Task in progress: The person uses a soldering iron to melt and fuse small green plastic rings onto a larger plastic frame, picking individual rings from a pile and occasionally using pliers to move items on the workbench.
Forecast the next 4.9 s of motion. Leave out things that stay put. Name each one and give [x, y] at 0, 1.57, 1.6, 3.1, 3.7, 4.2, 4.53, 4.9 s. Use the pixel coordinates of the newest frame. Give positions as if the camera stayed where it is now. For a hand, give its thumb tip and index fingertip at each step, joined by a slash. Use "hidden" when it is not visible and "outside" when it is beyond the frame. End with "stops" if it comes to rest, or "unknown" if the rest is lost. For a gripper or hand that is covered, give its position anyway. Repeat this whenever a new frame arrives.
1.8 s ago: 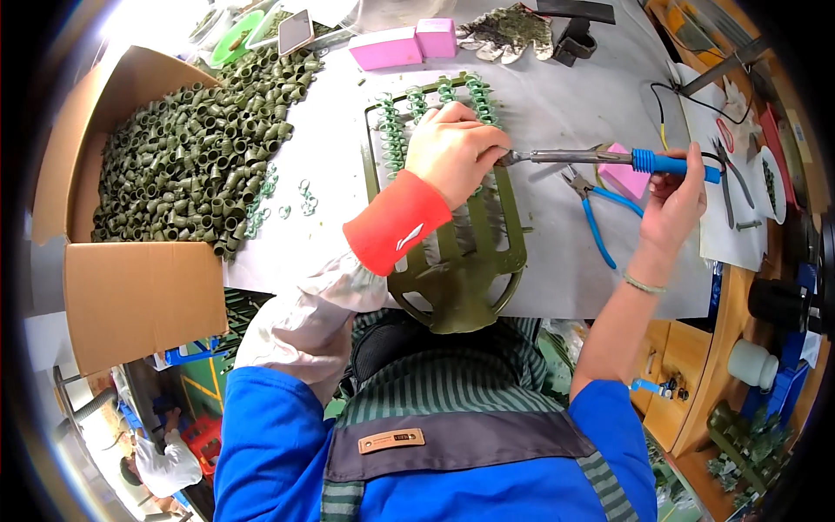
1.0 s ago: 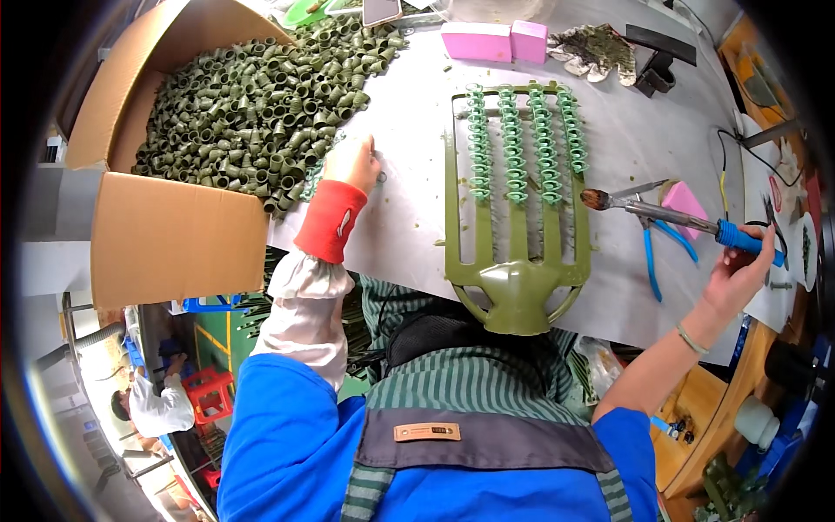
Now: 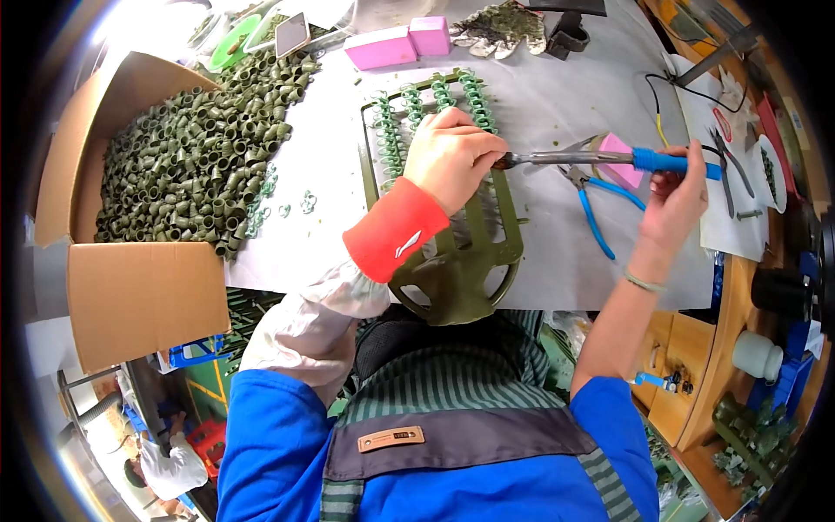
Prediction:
blue-handled soldering iron: [613, 158] [635, 181] [635, 182] [634, 190] [636, 194] [625, 182] [630, 185] [637, 202]
left hand: [497, 155]/[503, 148] [474, 168]/[484, 158] [479, 169]/[487, 159] [293, 185]/[283, 193] [292, 199]/[289, 192] [501, 176]/[509, 168] [508, 178]/[513, 172] [329, 173]/[315, 184]
right hand: [702, 147]/[676, 159] [727, 175]/[703, 182] [726, 174]/[702, 181] [725, 180]/[706, 184] [730, 184]/[709, 190] [716, 172]/[694, 179] [724, 174]/[698, 182] [733, 191]/[710, 197]

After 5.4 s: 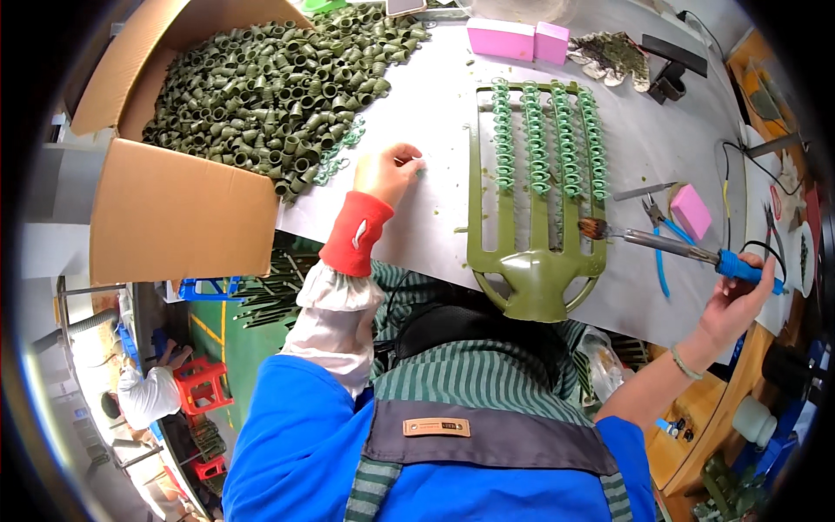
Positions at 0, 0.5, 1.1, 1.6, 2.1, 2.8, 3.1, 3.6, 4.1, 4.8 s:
blue-handled soldering iron: [689, 252] [629, 241] [637, 246] [629, 250] [627, 248] [637, 249] [644, 245] [644, 232] [653, 257] [676, 256]
small green plastic ring: [417, 163] [507, 189] [513, 195] hidden hidden hidden hidden hidden hidden hidden
small green plastic ring: hidden hidden hidden hidden hidden hidden [504, 189] [542, 208] hidden hidden
small green plastic ring: hidden hidden hidden hidden [404, 143] [404, 143] [404, 143] [404, 143] [449, 151] [539, 174]
left hand: [419, 164]/[416, 160] [493, 195]/[502, 186] [487, 180]/[495, 168] [380, 150]/[378, 140] [377, 130]/[375, 125] [386, 131]/[382, 131] [481, 196]/[493, 183] [536, 199]/[547, 192] [410, 139]/[419, 129] [514, 179]/[527, 169]
right hand: [774, 262]/[753, 265] [727, 252]/[697, 255] [735, 254]/[705, 261] [732, 247]/[704, 258] [735, 247]/[706, 258] [738, 252]/[711, 259] [742, 255]/[715, 260] [731, 245]/[703, 250] [748, 264]/[724, 270] [762, 277]/[737, 278]

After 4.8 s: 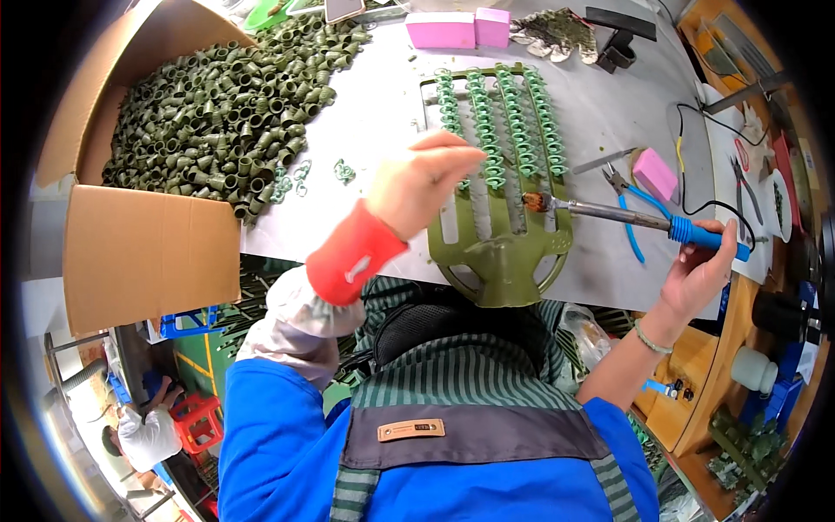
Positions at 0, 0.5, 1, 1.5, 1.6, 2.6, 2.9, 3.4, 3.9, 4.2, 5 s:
blue-handled soldering iron: [642, 219] [630, 206] [640, 226] [661, 229] [668, 230] [657, 236] [657, 237] [654, 236] [655, 237] [656, 237] [594, 222]
small green plastic ring: hidden hidden hidden [465, 153] [534, 171] hidden hidden hidden hidden hidden hidden
small green plastic ring: hidden hidden hidden hidden hidden hidden hidden hidden hidden [330, 140] [457, 190]
left hand: [464, 167]/[476, 156] [526, 185]/[532, 178] [307, 158]/[294, 159] [445, 163]/[452, 151] [510, 177]/[521, 166] [305, 156]/[295, 160] [324, 168]/[316, 166] [303, 144]/[298, 141] [322, 143]/[318, 136] [318, 131]/[312, 127] [445, 195]/[453, 184]
right hand: [736, 226]/[709, 231] [726, 216]/[700, 220] [732, 220]/[711, 229] [750, 241]/[726, 243] [754, 245]/[729, 246] [746, 235]/[724, 245] [746, 234]/[726, 245] [749, 233]/[728, 242] [751, 233]/[731, 239] [748, 233]/[729, 241] [698, 221]/[668, 229]

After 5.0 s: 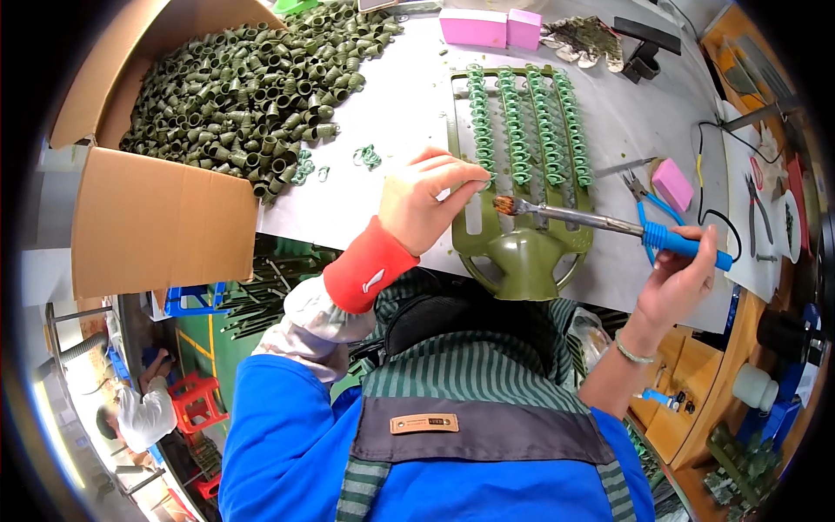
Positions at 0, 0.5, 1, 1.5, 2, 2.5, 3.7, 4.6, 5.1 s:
blue-handled soldering iron: [616, 226] [618, 228] [612, 233] [624, 236] [635, 222] [643, 239] [670, 242] [662, 248] [671, 250]
small green plastic ring: hidden hidden hidden [356, 157] [532, 191] hidden hidden hidden hidden
left hand: [474, 187]/[483, 176] [488, 191]/[494, 180] [328, 161]/[315, 162] [352, 155]/[349, 144] [519, 188]/[531, 179] [442, 149]/[443, 133] [529, 185]/[540, 175] [382, 144]/[397, 129] [397, 151]/[398, 142]
right hand: [715, 232]/[686, 238] [717, 230]/[686, 240] [717, 225]/[690, 236] [729, 235]/[701, 244] [724, 231]/[696, 236] [736, 240]/[712, 248] [752, 256]/[729, 258] [749, 254]/[729, 259] [757, 261]/[736, 264]

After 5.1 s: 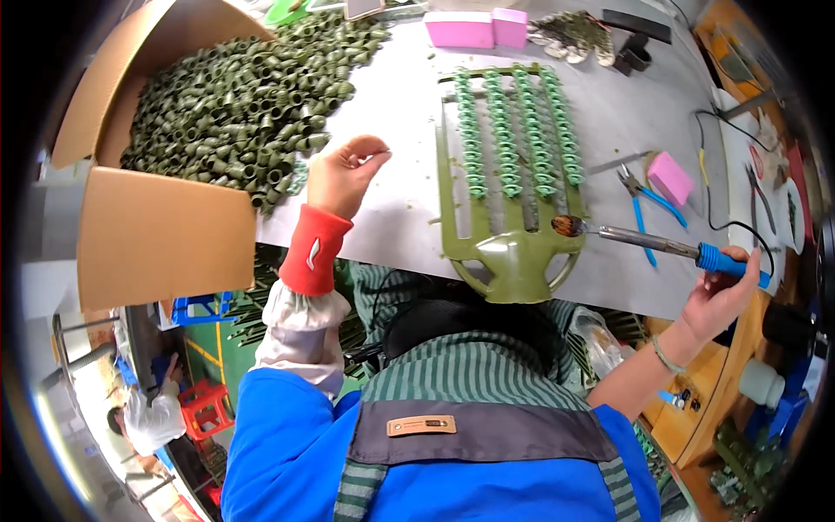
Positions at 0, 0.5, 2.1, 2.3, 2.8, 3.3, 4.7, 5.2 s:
blue-handled soldering iron: [669, 247] [674, 232] [670, 248] [668, 246] [671, 250] [665, 251] [616, 239] [609, 239]
tangled clump of green rings: hidden hidden [351, 145] [411, 149] stops
left hand: [388, 157]/[388, 148] [574, 189]/[581, 183] [339, 161]/[336, 147] [341, 174]/[338, 168] [379, 136]/[365, 128] [384, 121]/[364, 124] [458, 182]/[461, 173] [373, 148]/[365, 144]
right hand: [759, 255]/[738, 259] [756, 251]/[731, 250] [762, 250]/[740, 258] [760, 247]/[739, 256] [764, 252]/[744, 259] [759, 251]/[739, 260] [721, 231]/[693, 242] [719, 228]/[694, 240]

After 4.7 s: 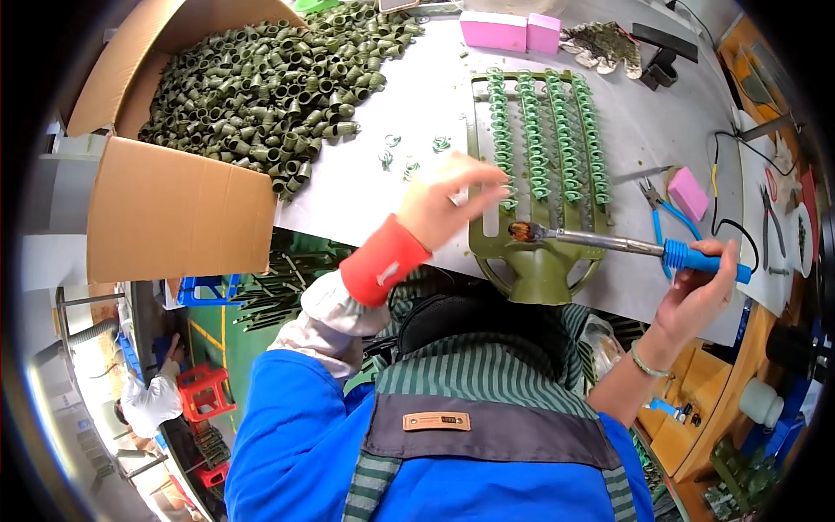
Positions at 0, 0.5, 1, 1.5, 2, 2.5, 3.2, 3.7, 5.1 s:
blue-handled soldering iron: [635, 247] [629, 247] [635, 243] [619, 231] [637, 250] [643, 252] [653, 252] [658, 243] [658, 256]
small green plastic ring: hidden hidden hidden hidden hidden [375, 161] [387, 163] [525, 195] hidden
small green plastic ring: hidden hidden hidden hidden hidden [371, 180] [371, 180] [371, 180] [394, 159]
left hand: [486, 180]/[489, 172] [398, 142]/[390, 137] [452, 197]/[464, 184] [498, 217]/[507, 210] [360, 153]/[354, 141] [371, 153]/[375, 146] [381, 167]/[383, 161] [504, 199]/[516, 189] [388, 154]/[388, 147]
right hand: [735, 245]/[709, 254] [734, 243]/[709, 252] [737, 244]/[711, 252] [716, 228]/[685, 238] [739, 243]/[715, 254] [744, 246]/[720, 257] [751, 253]/[727, 262] [751, 254]/[726, 258] [754, 257]/[731, 266]

